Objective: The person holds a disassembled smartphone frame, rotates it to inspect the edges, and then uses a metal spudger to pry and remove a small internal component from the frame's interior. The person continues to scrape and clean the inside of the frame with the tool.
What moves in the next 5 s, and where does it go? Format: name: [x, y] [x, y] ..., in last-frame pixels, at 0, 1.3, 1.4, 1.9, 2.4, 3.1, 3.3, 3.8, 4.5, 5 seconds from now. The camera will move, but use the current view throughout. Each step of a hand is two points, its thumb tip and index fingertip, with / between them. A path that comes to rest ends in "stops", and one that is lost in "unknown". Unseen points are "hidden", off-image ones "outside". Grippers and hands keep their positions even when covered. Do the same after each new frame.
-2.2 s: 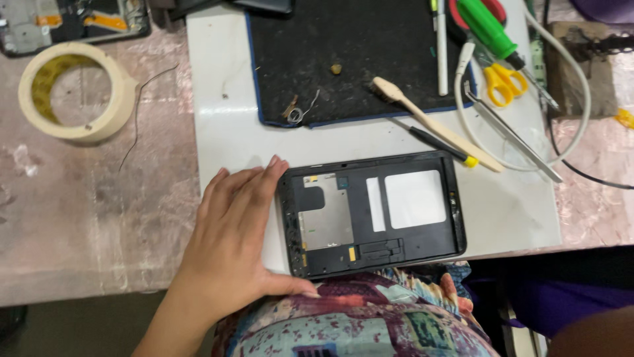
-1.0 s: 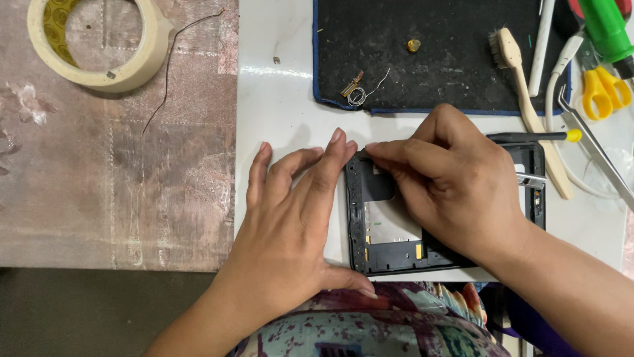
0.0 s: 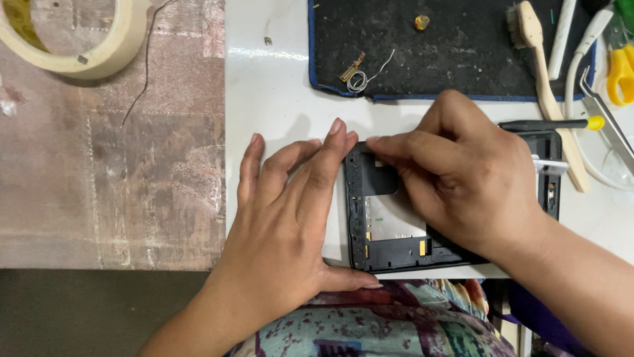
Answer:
metal spudger: [549, 167] [541, 162] [542, 172] [545, 171] [545, 170] [540, 171] [539, 162] [538, 164] [533, 164] [531, 164]

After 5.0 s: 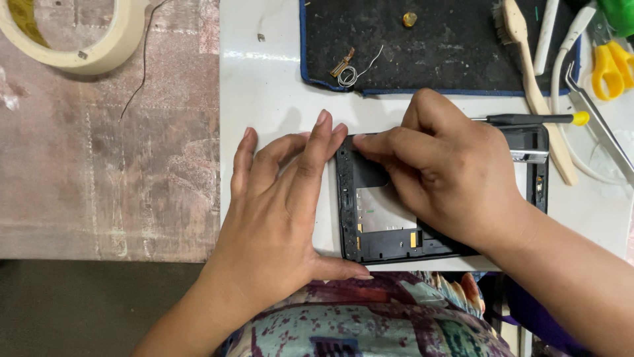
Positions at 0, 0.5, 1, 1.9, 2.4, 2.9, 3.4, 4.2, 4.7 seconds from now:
metal spudger: [528, 157] [527, 156] [530, 158] [532, 171] [536, 169] stops

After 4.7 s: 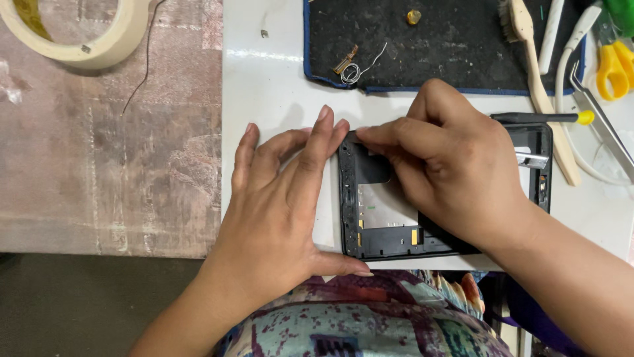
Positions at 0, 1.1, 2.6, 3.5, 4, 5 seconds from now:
metal spudger: [531, 161] [538, 153] [547, 151] [542, 152] stops
right hand: [382, 152]/[367, 136] [387, 151]/[372, 138] [395, 157]/[378, 141] stops

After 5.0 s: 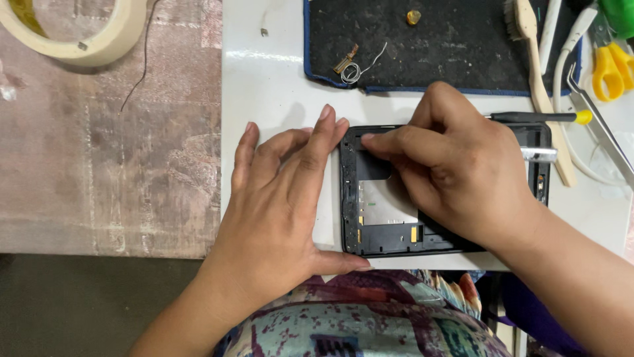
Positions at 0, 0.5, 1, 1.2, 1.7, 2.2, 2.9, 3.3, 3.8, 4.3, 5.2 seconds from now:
metal spudger: [538, 155] [538, 153] [541, 150] [543, 154] [539, 156] [541, 152] [543, 142] [537, 153] [532, 150] [533, 154] [524, 154]
left hand: [368, 278]/[325, 108] [367, 280]/[323, 107] [368, 280]/[322, 110] [367, 278]/[322, 110] [368, 276]/[326, 110] [374, 318]/[339, 137] outside/[397, 241] [382, 305]/[369, 190] [379, 269]/[327, 118] stops
right hand: [393, 157]/[370, 141] [397, 161]/[371, 145] [398, 162]/[375, 146] [396, 158]/[373, 144] [393, 155]/[370, 138] [391, 151]/[372, 138] [388, 136]/[379, 128] [381, 139]/[372, 123] [386, 156]/[369, 141] [388, 155]/[371, 137] [382, 154]/[362, 136]

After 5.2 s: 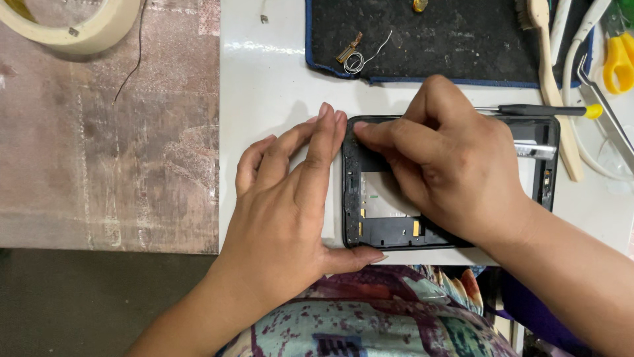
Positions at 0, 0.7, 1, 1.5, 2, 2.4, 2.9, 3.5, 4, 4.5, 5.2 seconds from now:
metal spudger: [534, 151] [533, 146] [532, 145] [534, 148] [532, 139] [534, 143] [541, 146] [526, 132] [531, 142] [534, 135] [530, 130]
right hand: [385, 149]/[366, 131] [383, 149]/[362, 134] [383, 151]/[362, 138] [391, 157]/[366, 143] [386, 158]/[361, 144] [389, 151]/[365, 141] [391, 148]/[379, 119] [393, 168]/[369, 153] [394, 158]/[371, 143] [394, 167]/[375, 151] [395, 168]/[380, 155]

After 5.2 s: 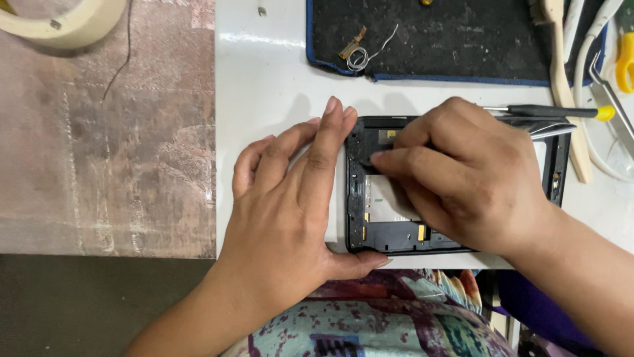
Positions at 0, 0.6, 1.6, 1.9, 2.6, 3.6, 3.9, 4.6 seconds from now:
metal spudger: [550, 130] [557, 144] [560, 141] [561, 146] [556, 136] [556, 137] [554, 142] [555, 154]
right hand: [401, 167]/[386, 154] [396, 167]/[391, 158] [401, 173]/[394, 157] [404, 168]/[395, 154] [397, 173]/[393, 159] [389, 172]/[398, 164] [388, 171]/[400, 166] [393, 149]/[387, 135]

